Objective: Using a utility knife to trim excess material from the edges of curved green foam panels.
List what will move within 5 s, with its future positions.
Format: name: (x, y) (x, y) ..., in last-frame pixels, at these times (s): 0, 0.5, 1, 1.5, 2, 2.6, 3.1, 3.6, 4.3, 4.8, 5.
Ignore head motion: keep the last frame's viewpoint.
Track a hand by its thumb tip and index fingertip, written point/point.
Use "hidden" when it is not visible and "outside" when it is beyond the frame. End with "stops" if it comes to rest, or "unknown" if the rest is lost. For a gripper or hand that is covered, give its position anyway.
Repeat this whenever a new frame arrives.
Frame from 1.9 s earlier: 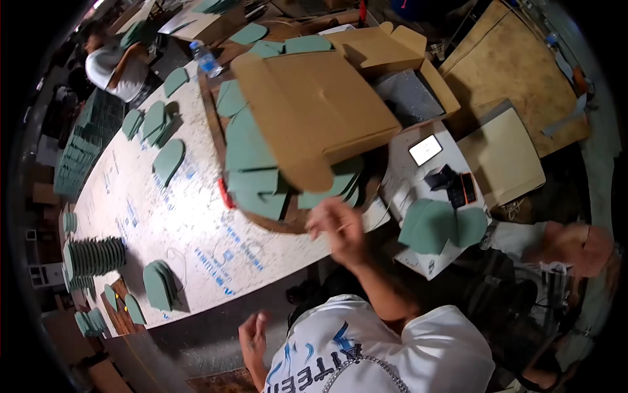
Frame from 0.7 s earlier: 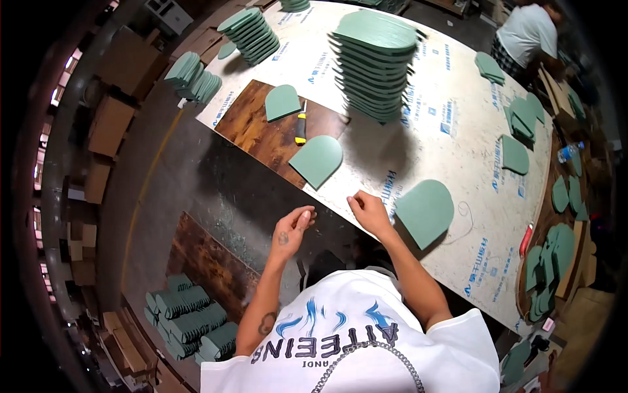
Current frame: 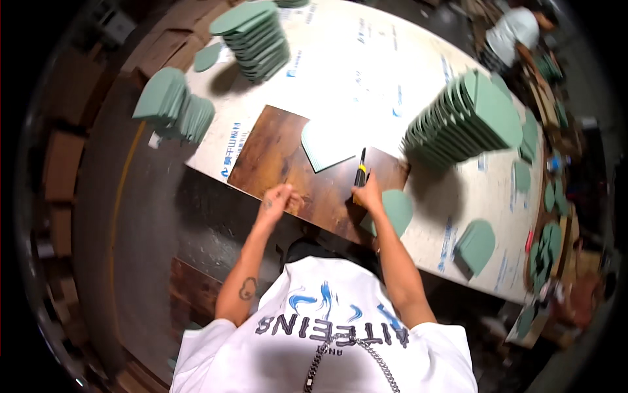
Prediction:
yellow and black utility knife: (361, 172) (355, 225) (311, 229) (290, 202) (277, 237) (255, 327) (269, 328) (340, 359) (320, 377) (362, 391) (361, 388)
green arch-shaped panel: (326, 144) (331, 153) (319, 177) (305, 189) (296, 202) (269, 252) (264, 280) (310, 282) (255, 332) (307, 344) (309, 342)
left hand: (291, 186)/(296, 192) (325, 153)/(325, 119) (305, 188)/(319, 154) (305, 181)/(311, 153) (298, 177)/(301, 165) (292, 225)/(290, 230) (290, 266)/(286, 265) (282, 224)/(299, 235) (257, 263)/(277, 275) (241, 300)/(262, 301) (233, 309)/(265, 302)
right hand: (358, 188)/(375, 165) (348, 229)/(353, 227) (321, 239)/(324, 239) (308, 215)/(307, 220) (299, 216)/(303, 222) (291, 265)/(303, 253) (304, 283)/(316, 286) (356, 320)/(358, 313) (291, 382)/(308, 348) (344, 379)/(348, 365) (350, 378)/(351, 363)

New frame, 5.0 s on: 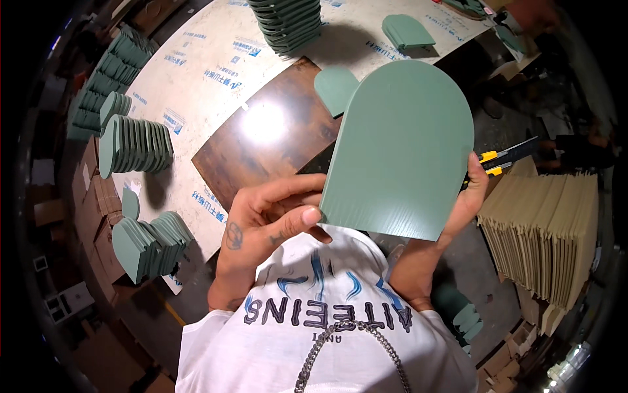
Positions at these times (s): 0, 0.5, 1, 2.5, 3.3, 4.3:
yellow and black utility knife: (494, 163) (495, 175) (490, 181) (451, 156) (386, 159) (434, 197)
green arch-shaped panel: (400, 154) (392, 154) (390, 162) (353, 184) (334, 218) (342, 216)
left hand: (316, 211)/(331, 179) (307, 211)/(318, 186) (301, 212)/(313, 192) (298, 168)/(289, 130) (318, 244)/(332, 177) (294, 162)/(312, 137)
right hand: (473, 156)/(455, 148) (474, 170)/(449, 148) (467, 180)/(451, 168) (425, 155)/(375, 142) (355, 192)/(360, 166) (390, 206)/(389, 160)

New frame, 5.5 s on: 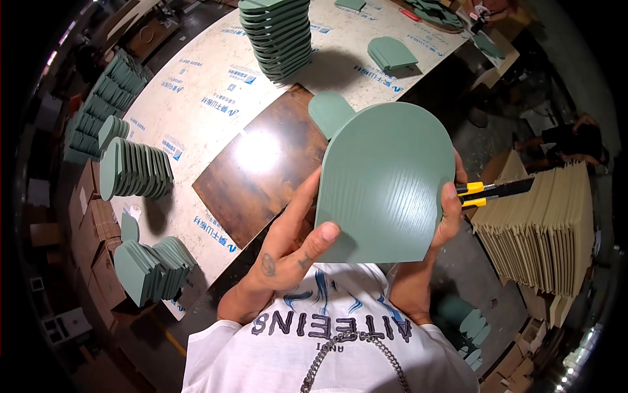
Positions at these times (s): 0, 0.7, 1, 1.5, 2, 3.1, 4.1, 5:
yellow and black utility knife: (481, 193) (442, 178) (432, 170) (337, 184) (395, 138) (343, 90) (377, 129) (345, 146)
green arch-shaped panel: (385, 185) (342, 213) (338, 208) (267, 190) (340, 114) (168, 240) (130, 258) (130, 258)
green arch-shaped panel: (330, 112) (330, 112) (330, 112) (330, 112) (330, 112) (330, 112) (330, 112) (312, 137)
left hand: (340, 231)/(324, 164) (274, 152)/(297, 164) (271, 145)/(295, 153) (219, 164)/(236, 159) (322, 128)/(330, 140) (139, 256)/(143, 261) (270, 139)/(267, 138) (281, 135)/(281, 141)
right hand: (449, 186)/(443, 150) (406, 178)/(392, 156) (396, 168)/(379, 153) (310, 196)/(310, 184) (379, 130)/(375, 131) (332, 101)/(328, 101) (369, 130)/(378, 125) (334, 146)/(338, 152)

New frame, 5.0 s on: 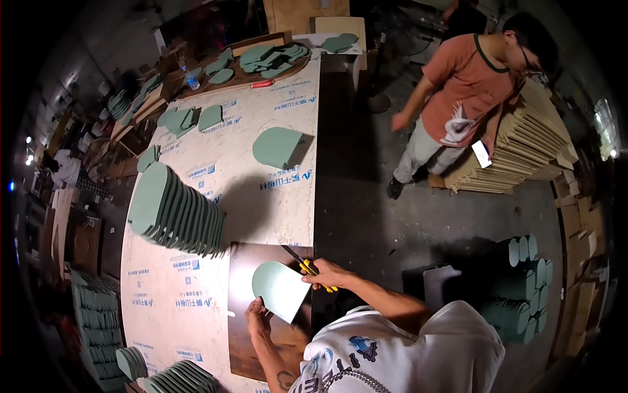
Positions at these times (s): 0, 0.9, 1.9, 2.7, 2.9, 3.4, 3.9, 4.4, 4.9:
yellow and black utility knife: (308, 269) (313, 299) (322, 305) (325, 307) (334, 311) (382, 334) (365, 314) (327, 308) (331, 317)
green arch-shaped panel: (281, 290) (278, 321) (286, 314) (289, 316) (289, 314) (285, 318) stops
left hand: (257, 298)/(260, 302) (280, 329)/(283, 330) (279, 324)/(279, 320) (271, 313)/(258, 309) (273, 310)/(256, 305) (266, 315)/(250, 311) (272, 305)/(258, 298) (275, 305)/(260, 298) (282, 304)/(266, 296)
right hand: (301, 280)/(308, 277) (301, 302)/(306, 301) (312, 308)/(314, 307) (315, 309)/(316, 308) (324, 308)/(326, 310) (374, 330)/(374, 332) (358, 316)/(358, 316) (317, 314)/(315, 311) (333, 325)/(330, 310)

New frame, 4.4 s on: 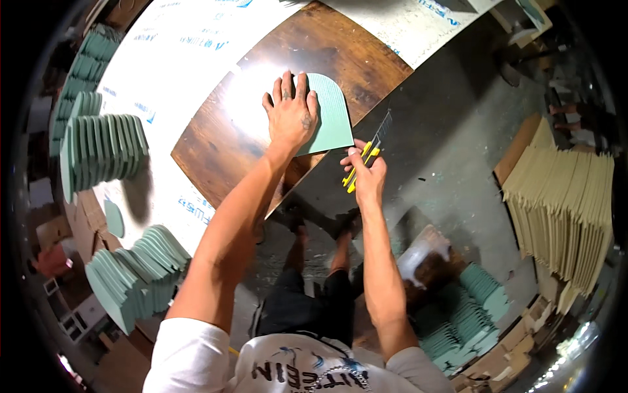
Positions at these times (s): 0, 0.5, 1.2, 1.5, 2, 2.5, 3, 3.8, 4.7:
yellow and black utility knife: (368, 153) (367, 166) (368, 171) (367, 167) (362, 147) (359, 119) (354, 83) (343, 71) (347, 62)
green arch-shaped panel: (320, 114) (321, 114) (328, 124) (327, 125) (327, 127) (327, 124) (326, 114) (310, 99) (304, 74)
left hand: (313, 94)/(303, 73) (325, 98)/(315, 73) (318, 88)/(301, 71) (312, 88)/(300, 75) (310, 88)/(301, 73) (309, 93)/(298, 71) (313, 92)/(302, 71) (297, 81)/(278, 75) (286, 74)/(261, 73)
right hand: (352, 148)/(350, 145) (361, 179)/(373, 157) (368, 193)/(374, 171) (370, 187)/(375, 168) (364, 166)/(368, 147) (364, 137)/(367, 117) (368, 95)/(363, 78) (354, 83)/(348, 66) (361, 73)/(344, 52)

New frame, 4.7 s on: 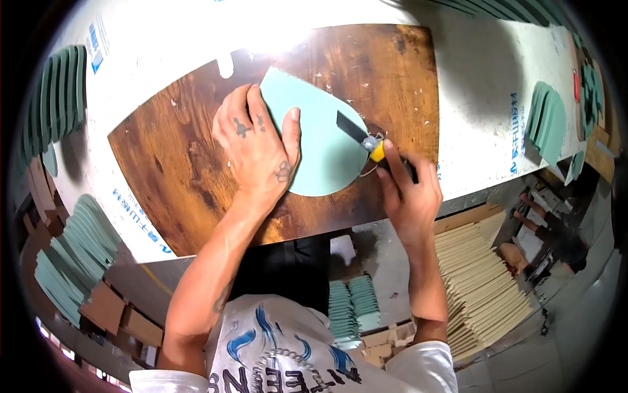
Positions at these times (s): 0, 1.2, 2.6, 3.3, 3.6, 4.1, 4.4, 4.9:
yellow and black utility knife: (377, 150) (360, 93) (415, 151) (344, 246) (361, 272) (353, 247) (325, 265) (362, 226)
green arch-shaped panel: (314, 136) (300, 130) (305, 133) (315, 225) (312, 260) (303, 186) (307, 187) (306, 226)
left hand: (291, 114)/(257, 89) (285, 115)/(251, 107) (298, 109)/(278, 69) (308, 215)/(299, 183) (314, 241)/(313, 239) (272, 160)/(277, 147) (325, 158)/(329, 139) (328, 214)/(353, 202)
right hand: (380, 172)/(386, 143) (380, 107)/(363, 81) (401, 159)/(410, 150) (333, 241)/(341, 235) (351, 271)/(352, 257) (360, 247)/(349, 226) (335, 264)/(331, 253) (357, 233)/(371, 220)

